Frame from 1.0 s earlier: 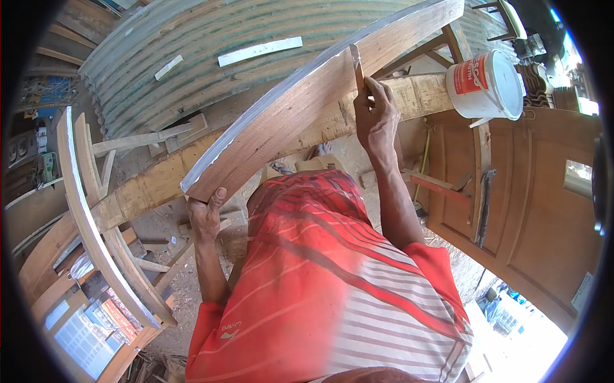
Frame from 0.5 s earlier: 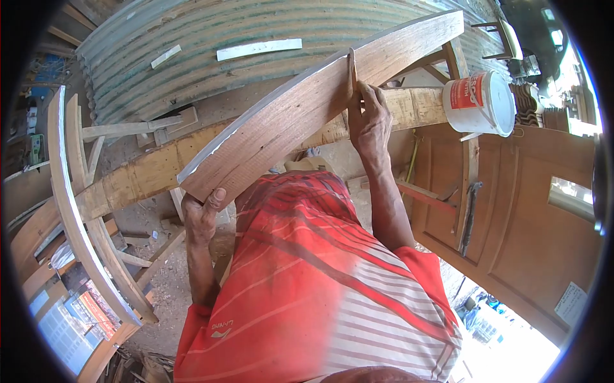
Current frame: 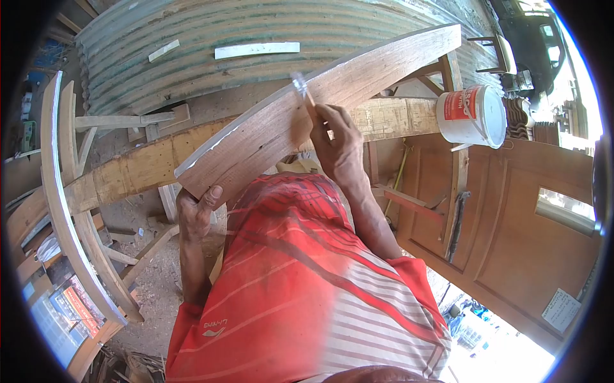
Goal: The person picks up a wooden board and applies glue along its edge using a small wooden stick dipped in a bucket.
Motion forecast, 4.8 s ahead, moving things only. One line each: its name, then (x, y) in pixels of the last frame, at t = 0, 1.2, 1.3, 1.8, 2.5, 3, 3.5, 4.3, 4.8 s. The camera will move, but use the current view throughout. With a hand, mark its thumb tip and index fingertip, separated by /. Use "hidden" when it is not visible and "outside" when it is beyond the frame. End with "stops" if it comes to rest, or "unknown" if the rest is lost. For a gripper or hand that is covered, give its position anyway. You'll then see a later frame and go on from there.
long wooden board with glued edge: (290, 115) (320, 105) (317, 105) (315, 105) (324, 100) (321, 104) (314, 108) (314, 107) (350, 89)
small wooden glue stick: (308, 99) (407, 89) (391, 96) (398, 85) (436, 67) (432, 59) (392, 66) (332, 114) (401, 104)
left hand: (217, 187)/(210, 168) (219, 184)/(206, 171) (218, 184)/(205, 171) (218, 184)/(205, 171) (219, 184)/(204, 175) (216, 187)/(201, 176) (219, 184)/(203, 173) (222, 186)/(204, 164) (217, 195)/(206, 180)
right hand: (323, 119)/(321, 105) (409, 115)/(411, 96) (397, 120)/(397, 101) (411, 110)/(407, 90) (441, 85)/(439, 72) (438, 77)/(435, 64) (408, 95)/(403, 72) (354, 148)/(350, 121) (422, 87)/(412, 82)

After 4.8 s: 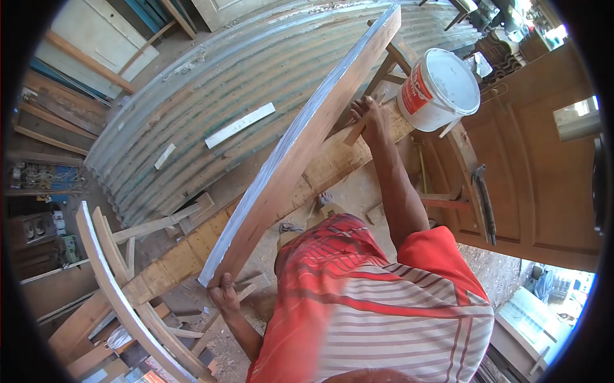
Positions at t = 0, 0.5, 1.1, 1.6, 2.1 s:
long wooden board with glued edge: (303, 142) (322, 149) (313, 138) (317, 138) (321, 141)
small wooden glue stick: (360, 125) (366, 103) (383, 89) (388, 30) (372, 30)
left hand: (227, 273)/(219, 263) (252, 304)/(236, 292) (235, 283)/(221, 277) (234, 275)/(219, 272) (233, 274)/(220, 272)
right hand: (370, 98)/(360, 98) (371, 80)/(357, 76) (391, 93)/(379, 110) (397, 32)/(393, 29) (383, 31)/(377, 30)

